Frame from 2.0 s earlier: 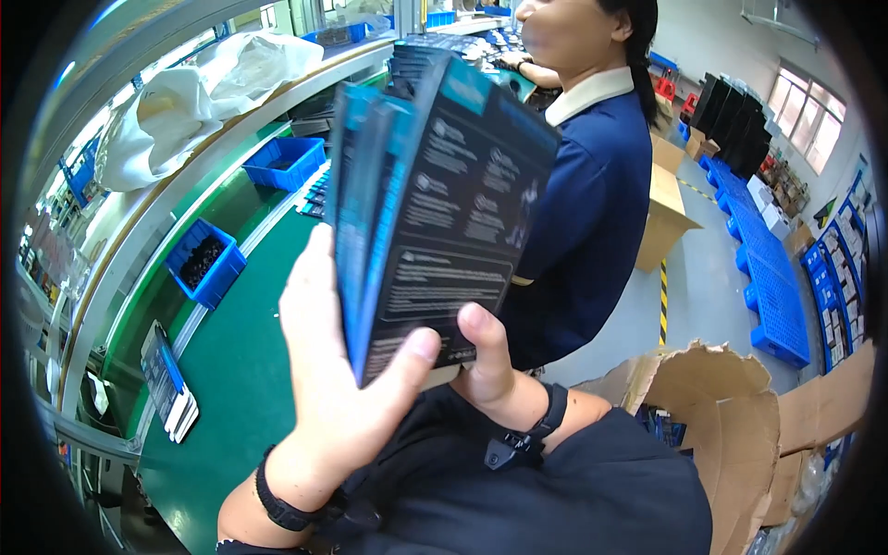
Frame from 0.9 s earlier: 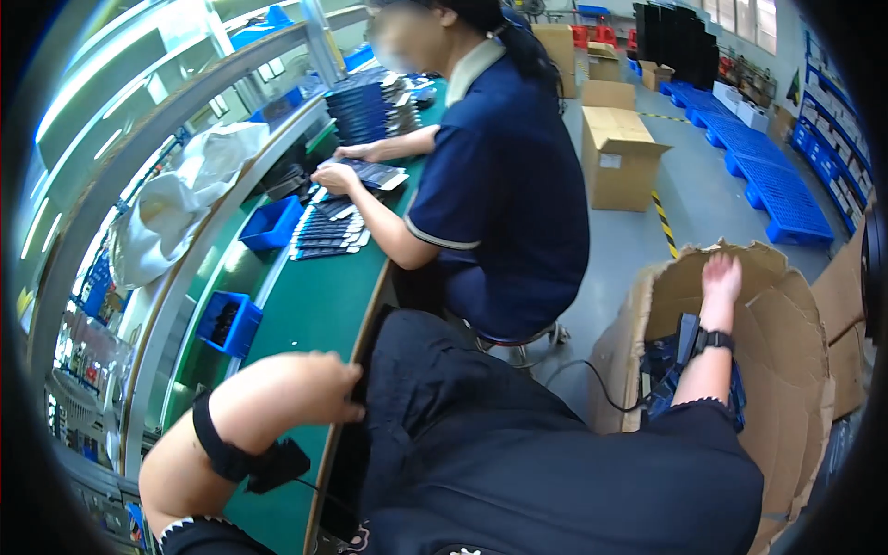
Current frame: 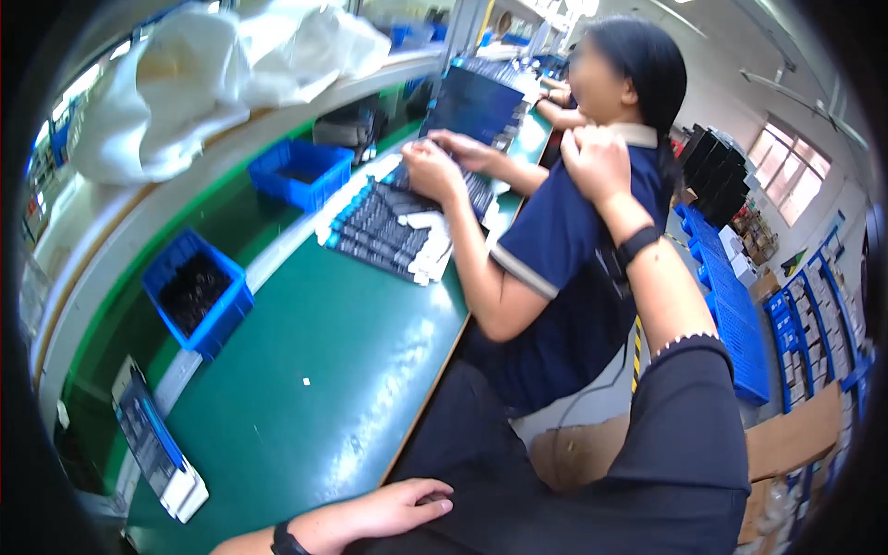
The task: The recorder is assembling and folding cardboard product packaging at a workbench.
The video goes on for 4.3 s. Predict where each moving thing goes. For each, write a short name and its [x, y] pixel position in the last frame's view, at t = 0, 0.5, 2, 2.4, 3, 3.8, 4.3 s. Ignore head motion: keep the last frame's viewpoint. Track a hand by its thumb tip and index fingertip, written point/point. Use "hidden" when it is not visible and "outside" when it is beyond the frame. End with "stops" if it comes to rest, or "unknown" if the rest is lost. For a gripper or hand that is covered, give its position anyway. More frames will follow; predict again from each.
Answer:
right hand: [568, 138]/[577, 143] [589, 175]/[600, 165] [326, 300]/[327, 292] [289, 331]/[285, 323] [315, 378]/[304, 373] [312, 266]/[306, 264] [265, 289]/[273, 285]

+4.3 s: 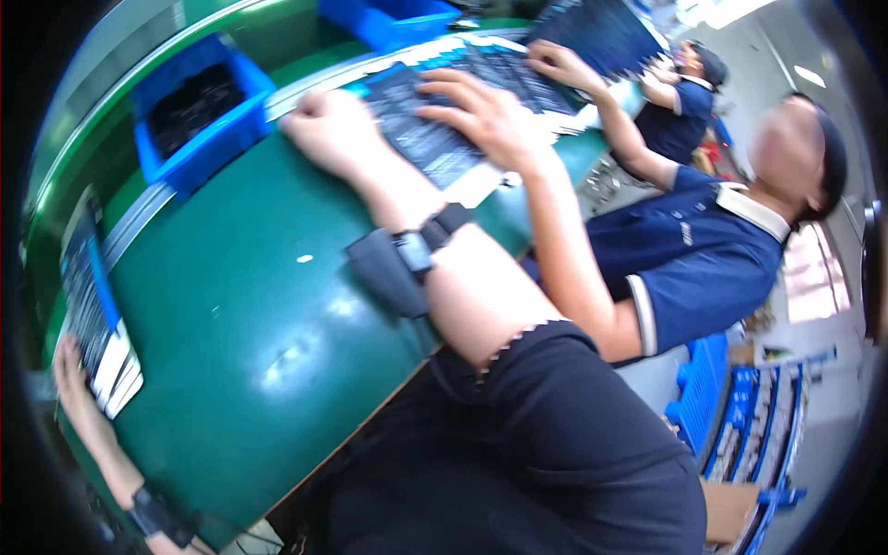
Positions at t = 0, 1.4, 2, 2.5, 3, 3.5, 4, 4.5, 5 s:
right hand: [287, 123]/[300, 122] [428, 121]/[419, 105] [282, 221]/[268, 191] [225, 192]/[238, 193] [266, 167]/[277, 183] [217, 236]/[215, 234] [219, 238]/[216, 241] [279, 151]/[286, 164] [276, 154]/[275, 168]

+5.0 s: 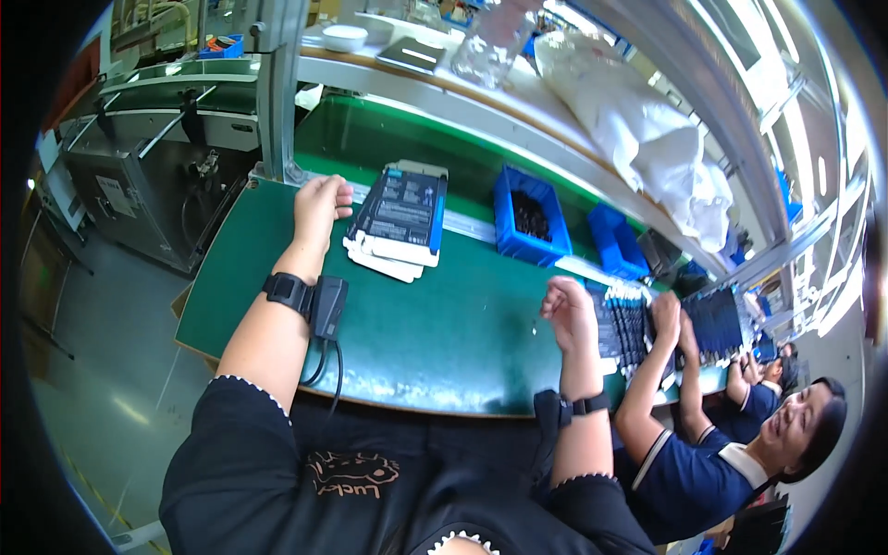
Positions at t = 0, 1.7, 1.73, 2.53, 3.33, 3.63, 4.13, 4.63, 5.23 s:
left hand: [337, 176]/[344, 182] [352, 186]/[348, 190] [355, 188]/[352, 191] [338, 189]/[340, 192] [336, 178]/[337, 180] [342, 177]/[339, 178] [341, 177]/[335, 177] [356, 182]/[352, 181] [370, 190]/[368, 192]
right hand: [559, 281]/[553, 286] [431, 295]/[415, 286] [431, 305]/[406, 292] [662, 327]/[638, 355] [620, 337]/[618, 307] [619, 353]/[624, 323] [595, 325]/[599, 309] [591, 283]/[581, 274] [448, 241]/[441, 247]

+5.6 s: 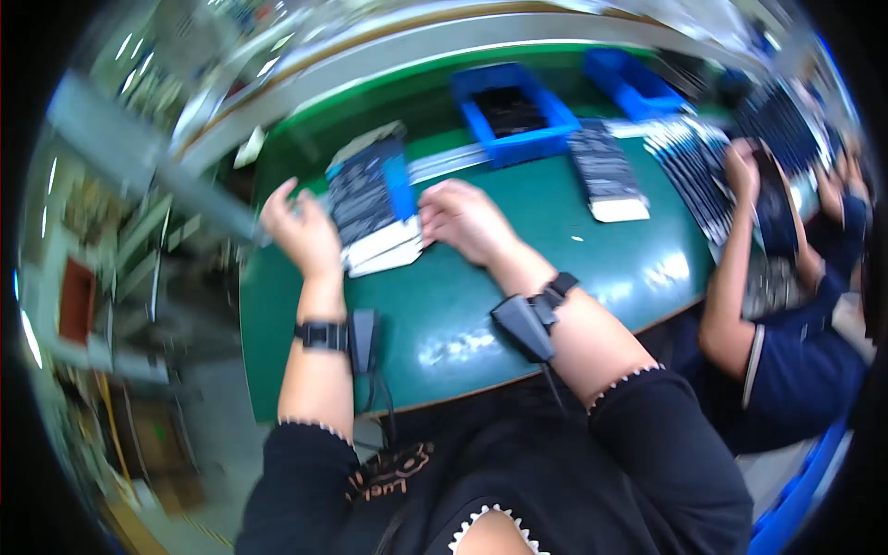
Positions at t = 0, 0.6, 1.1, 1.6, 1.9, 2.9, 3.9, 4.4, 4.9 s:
left hand: [310, 191]/[302, 177] [679, 259]/[679, 242] [679, 250]/[681, 246] [399, 198]/[405, 194] [243, 252]/[244, 250] [303, 216]/[309, 209] [271, 222]/[275, 220] [254, 221]/[260, 216] [278, 238]/[278, 231]
right hand: [432, 192]/[427, 199] [420, 202]/[417, 188] [642, 217]/[632, 217] [418, 189]/[415, 199] [417, 205]/[413, 201] [371, 290]/[369, 289] [322, 376]/[332, 386] [334, 350]/[337, 373] [331, 332]/[331, 357]

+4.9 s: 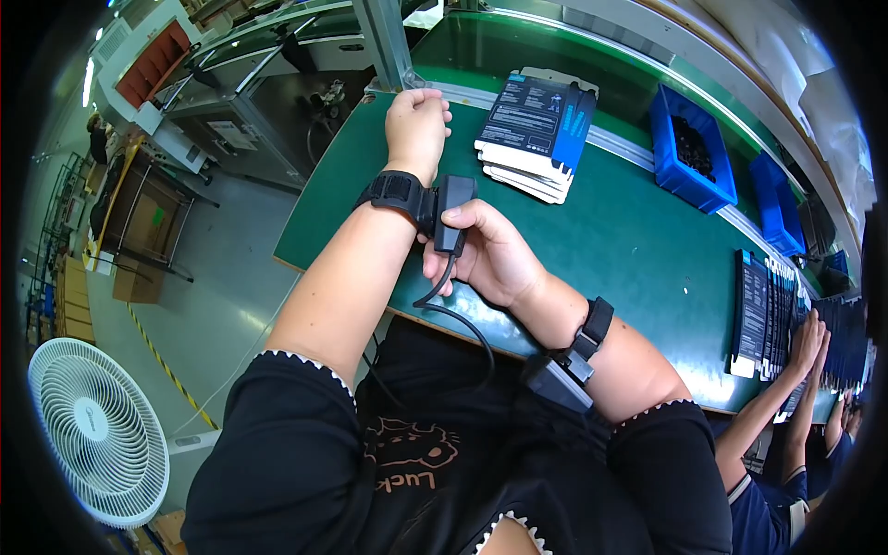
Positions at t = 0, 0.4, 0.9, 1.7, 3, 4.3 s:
left hand: [437, 98]/[439, 94] [385, 102]/[388, 98] [406, 90]/[410, 90] [445, 71]/[446, 67] [404, 91]/[422, 71] [426, 99]/[444, 93]
right hand: [451, 209]/[429, 234] [433, 245]/[429, 272] [417, 227]/[411, 277] [429, 220]/[421, 266] [434, 240]/[421, 214] [435, 259]/[440, 239]

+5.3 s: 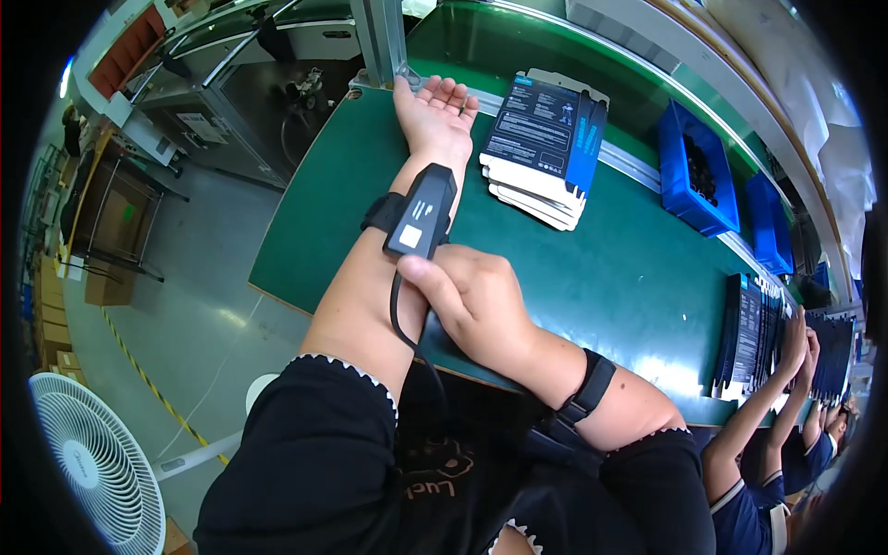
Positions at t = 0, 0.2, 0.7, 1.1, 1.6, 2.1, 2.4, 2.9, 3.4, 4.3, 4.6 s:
left hand: [396, 82]/[437, 84] [395, 75]/[434, 81] [411, 87]/[447, 85] [653, 316]/[599, 357] [618, 315]/[600, 370] [615, 296]/[597, 360] [583, 172]/[583, 211] [520, 145]/[504, 111] [507, 120]/[495, 98] [490, 111]/[489, 106] [499, 117]/[495, 107]
right hand: [404, 277]/[424, 289] [411, 237]/[422, 290] [674, 161]/[638, 183] [706, 187]/[667, 186] [686, 173]/[642, 173] [686, 173]/[645, 171] [692, 180]/[645, 171] [586, 147]/[572, 134] [566, 167]/[577, 132] [574, 154]/[583, 132] [571, 158]/[597, 144]

